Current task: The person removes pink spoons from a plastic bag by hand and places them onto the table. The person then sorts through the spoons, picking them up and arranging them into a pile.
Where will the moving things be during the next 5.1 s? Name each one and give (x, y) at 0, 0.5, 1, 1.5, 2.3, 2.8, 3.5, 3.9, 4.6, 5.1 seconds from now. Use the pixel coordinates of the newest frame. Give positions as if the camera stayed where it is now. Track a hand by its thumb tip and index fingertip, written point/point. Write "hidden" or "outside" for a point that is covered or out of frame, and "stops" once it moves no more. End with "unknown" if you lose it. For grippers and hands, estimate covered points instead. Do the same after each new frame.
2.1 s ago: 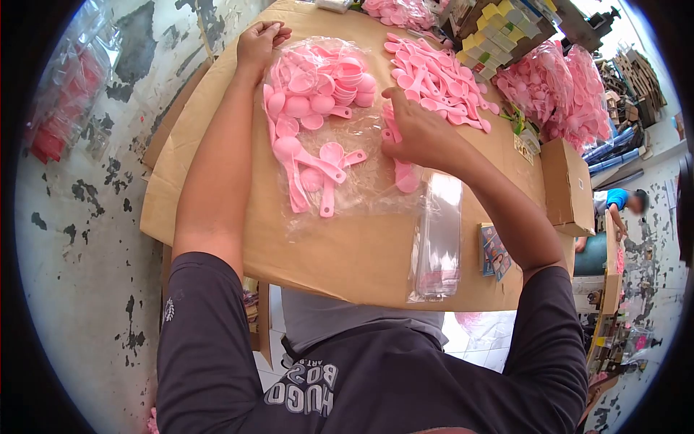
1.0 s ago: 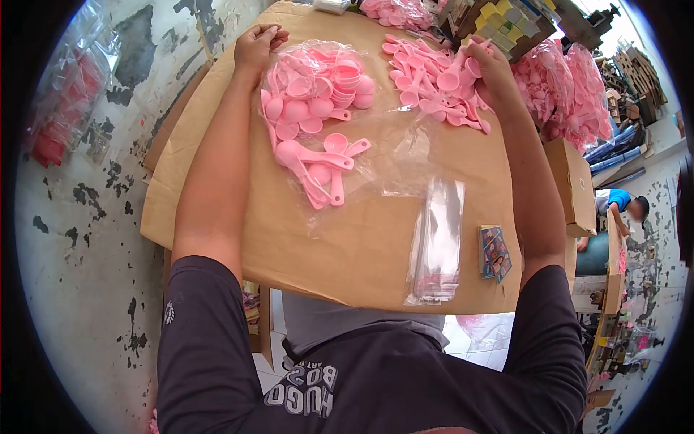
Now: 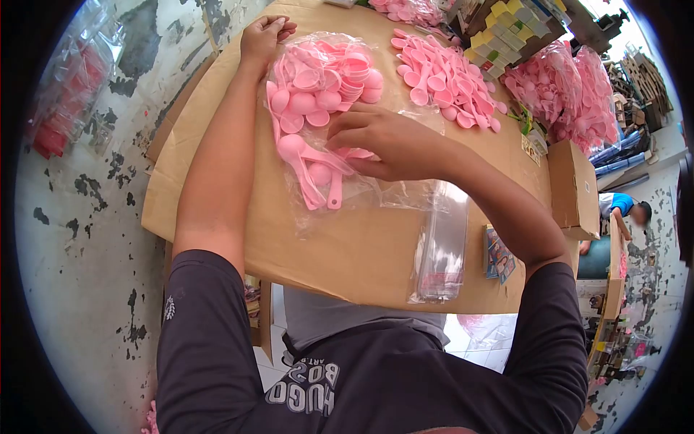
bunch of pink spoons: (327, 166) (325, 166) (338, 162) (337, 168) (327, 181) (320, 175) (350, 151) (358, 135) (363, 134) (409, 120)
right hand: (352, 156)/(336, 144) (338, 168)/(332, 145) (390, 127)/(374, 112) (365, 161)/(339, 135) (360, 175)/(311, 163) (357, 187)/(311, 183) (370, 166)/(345, 157) (377, 163)/(354, 150) (383, 163)/(367, 151) (397, 124)/(397, 110)

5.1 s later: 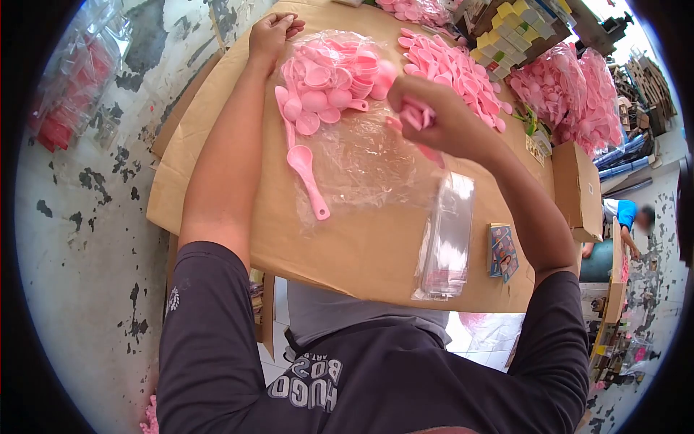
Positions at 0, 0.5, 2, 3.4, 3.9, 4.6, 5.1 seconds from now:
bunch of pink spoons: (416, 117) (476, 56) hidden hidden hidden hidden hidden
pink plastic spoon: (418, 143) (382, 140) hidden hidden hidden hidden hidden
large bunch of pink spoons: (336, 81) (336, 81) (335, 85) (339, 139) stops
pink plastic spoon: hidden hidden hidden (409, 128) (484, 70) hidden hidden
pink plastic spoon: hidden hidden hidden hidden (379, 137) (382, 133) (477, 62)
right hand: (404, 121)/(404, 108) (465, 64)/(463, 41) (352, 101)/(348, 64) (403, 143)/(406, 136) (470, 64)/(468, 62) (398, 148)/(401, 132) (483, 72)/(488, 55)

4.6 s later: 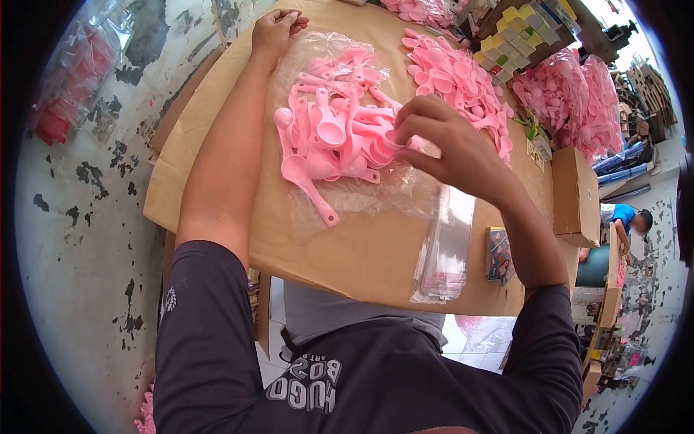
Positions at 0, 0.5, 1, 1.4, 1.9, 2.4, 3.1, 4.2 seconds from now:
pink plastic spoon: (386, 135) (483, 66) hidden hidden hidden hidden hidden hidden
pink plastic spoon: hidden hidden (383, 146) (400, 139) hidden hidden hidden hidden
pink plastic spoon: hidden hidden hidden hidden (409, 151) (434, 146) hidden hidden
right hand: (401, 150)/(406, 134) (489, 77)/(495, 60) (391, 165)/(391, 151) (409, 143)/(418, 138) (391, 157)/(395, 130) (408, 162)/(418, 155) (417, 136)/(414, 106) (423, 142)/(422, 133)

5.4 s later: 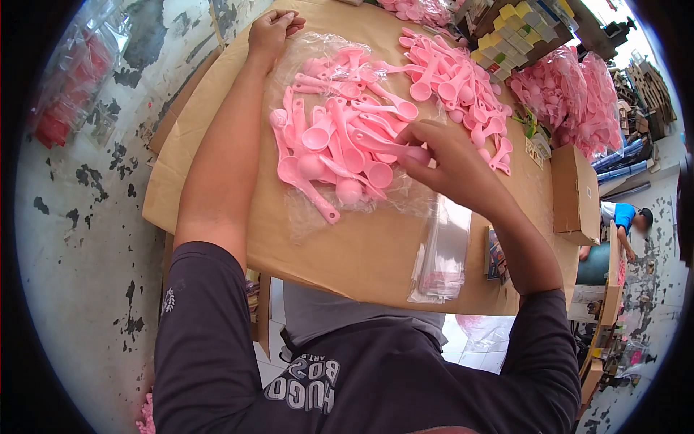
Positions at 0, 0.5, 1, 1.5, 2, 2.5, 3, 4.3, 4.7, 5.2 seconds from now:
pink plastic spoon: (399, 151) (477, 66) hidden hidden hidden hidden hidden hidden hidden hidden
pink plastic spoon: (393, 110) (393, 110) (404, 102) (463, 67) hidden hidden hidden hidden hidden hidden
small bunch of pink spoons: hidden hidden hidden (401, 139) (401, 139) (405, 147) (445, 103) hidden hidden hidden
small bunch of pink spoons: hidden hidden hidden hidden hidden hidden (404, 145) (404, 149) (454, 84) hidden
right hand: (405, 157)/(405, 138) (485, 87)/(479, 85) (410, 106)/(403, 90) (464, 82)/(460, 71) (395, 111)/(391, 96) (385, 133)/(385, 115) (447, 66)/(429, 71) (399, 137)/(401, 125) (449, 75)/(444, 72) (474, 64)/(480, 48)

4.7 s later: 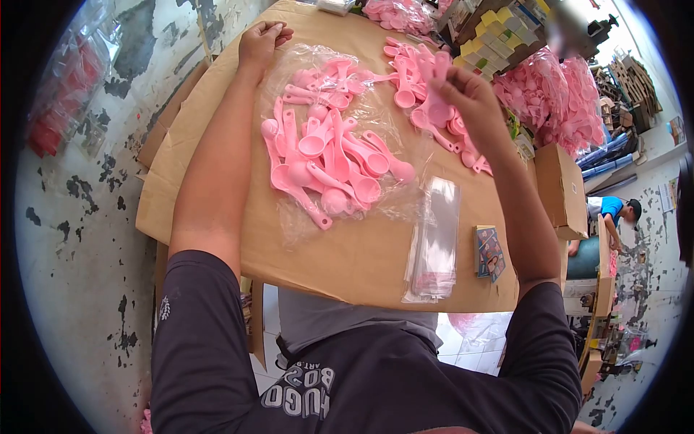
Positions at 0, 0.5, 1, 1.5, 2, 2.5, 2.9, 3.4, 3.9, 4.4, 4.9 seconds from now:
small bunch of pink spoons: (390, 158) (390, 158) (383, 149) (440, 95) hidden hidden hidden hidden hidden hidden hidden
pink plastic spoon: hidden hidden hidden (369, 155) (371, 153) (457, 90) hidden hidden hidden hidden hidden
pink plastic spoon: hidden hidden hidden hidden hidden (343, 134) (352, 130) (374, 146) hidden hidden hidden
pink plastic spoon: hidden hidden hidden hidden hidden hidden hidden (342, 137) (342, 137) (353, 133) (464, 93)
right hand: (433, 82)/(428, 80) (457, 71)/(463, 55) (379, 150)/(368, 118) (438, 85)/(445, 59) (369, 154)/(364, 124) (442, 99)/(441, 77) (362, 137)/(351, 107) (373, 140)/(365, 128) (463, 80)/(464, 47) (370, 149)/(364, 130) (467, 88)/(469, 64)

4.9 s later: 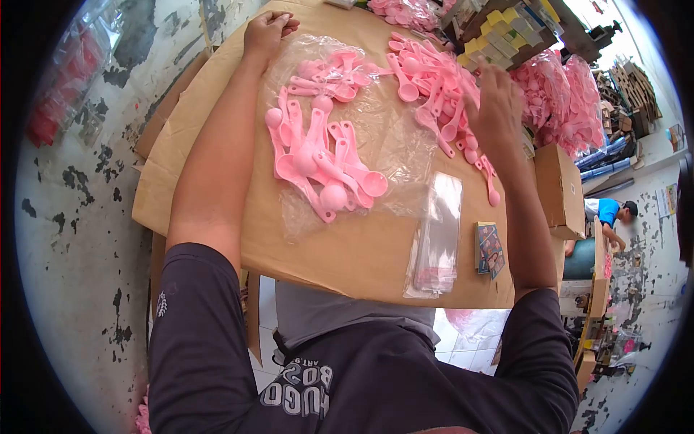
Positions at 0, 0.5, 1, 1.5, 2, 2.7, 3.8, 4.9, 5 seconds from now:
clear plastic bag: (349, 126) (349, 126) (349, 126) (349, 126) (349, 126) (349, 126) (291, 115) (325, 153) (331, 156)
large bunch of pink spoons: (320, 155) (320, 155) (320, 155) (320, 155) (320, 155) (320, 155) (265, 147) (282, 181) (287, 181)
pink plastic spoon: (356, 158) (358, 157) (440, 106) hidden hidden hidden hidden hidden hidden
left hand: (286, 12)/(291, 11) (284, 11)/(290, 11) (284, 12)/(290, 11) (283, 11)/(290, 11) (279, 12)/(284, 13) (270, 9)/(275, 8) (246, 102)/(235, 93) (305, 133)/(297, 113) (309, 134)/(303, 114)
right hand: (473, 84)/(477, 61) (375, 134)/(347, 127) (451, 113)/(448, 97) (488, 103)/(494, 88) (477, 123)/(480, 100) (477, 109)/(477, 90) stops

